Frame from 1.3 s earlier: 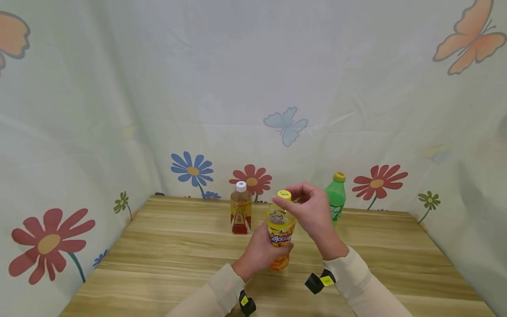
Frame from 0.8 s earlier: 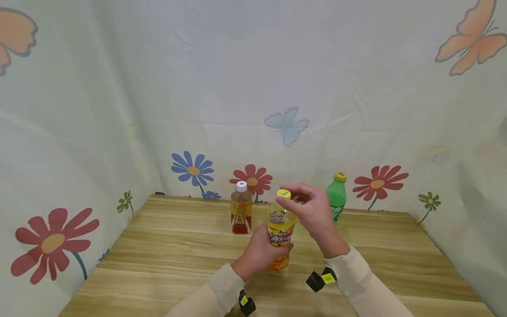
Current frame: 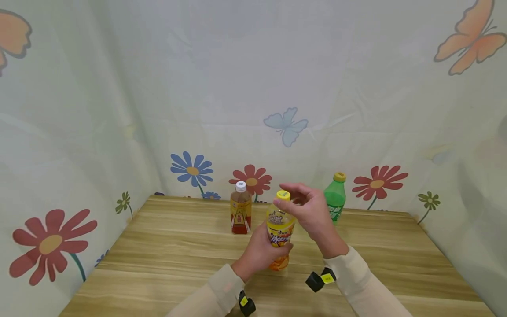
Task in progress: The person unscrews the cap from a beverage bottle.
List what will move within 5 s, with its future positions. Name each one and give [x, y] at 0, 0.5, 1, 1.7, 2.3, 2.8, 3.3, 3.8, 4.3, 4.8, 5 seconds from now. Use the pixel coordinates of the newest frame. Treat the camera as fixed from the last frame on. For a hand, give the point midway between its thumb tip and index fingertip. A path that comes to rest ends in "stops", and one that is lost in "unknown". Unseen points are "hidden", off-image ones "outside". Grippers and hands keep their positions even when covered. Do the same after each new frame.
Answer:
orange drink bottle with yellow label: [280, 234] [280, 235] [280, 234] [280, 234] [280, 233] [281, 231] [280, 227] [279, 221] [280, 214] [280, 210] [280, 209]
bright yellow bottle cap: [283, 195] [285, 195] [284, 194] [284, 191] [285, 191] [291, 191] [293, 193] [292, 204] [290, 220] [285, 235] [283, 239]
left hand: [292, 230] [292, 230] [292, 229] [292, 228] [293, 229] [293, 226] [292, 220] [291, 215] [288, 209] [288, 205] [287, 204]
right hand: [281, 193] [285, 196] [283, 194] [284, 190] [286, 192] [292, 190] [295, 192] [294, 204] [292, 219] [287, 233] [284, 238]

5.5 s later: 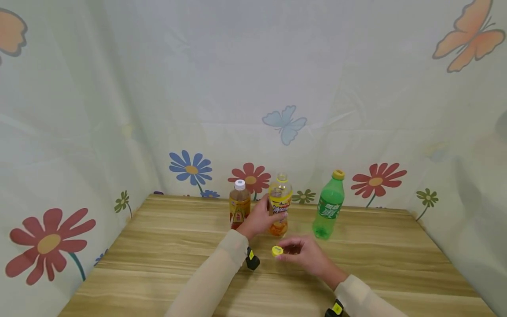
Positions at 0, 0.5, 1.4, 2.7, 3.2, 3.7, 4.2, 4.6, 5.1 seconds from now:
bright yellow bottle cap: [277, 251] [278, 256] [278, 259] stops
left hand: [285, 201] [284, 202] [283, 202] [279, 196] [278, 194] [281, 190] [295, 198] [312, 210] [321, 211]
right hand: [280, 249] [279, 254] [280, 257] [279, 258] [280, 253] [287, 232] [311, 207] [328, 188] [333, 175]

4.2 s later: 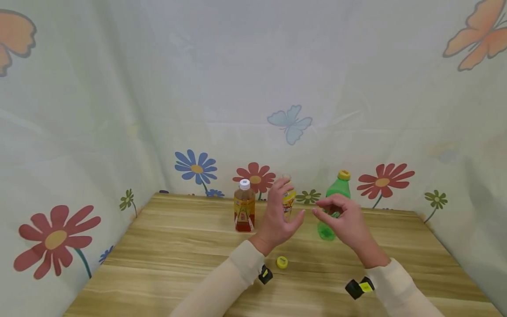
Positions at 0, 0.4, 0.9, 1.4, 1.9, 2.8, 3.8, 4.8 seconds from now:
green Sprite bottle: [335, 205] [335, 205] [335, 205] [335, 205] [335, 205] [334, 208] [327, 213] [306, 222]
golden yellow Sprite cap: [345, 175] [345, 175] [345, 175] [345, 175] [345, 175] [343, 174] [334, 175] [314, 184]
left hand: [301, 198] [318, 210] [327, 211] [329, 204] [334, 205] [338, 208] [333, 213] [317, 221]
right hand: [316, 207] [334, 188] [339, 175] [346, 168] [344, 169] [342, 172] [332, 174] [312, 183]

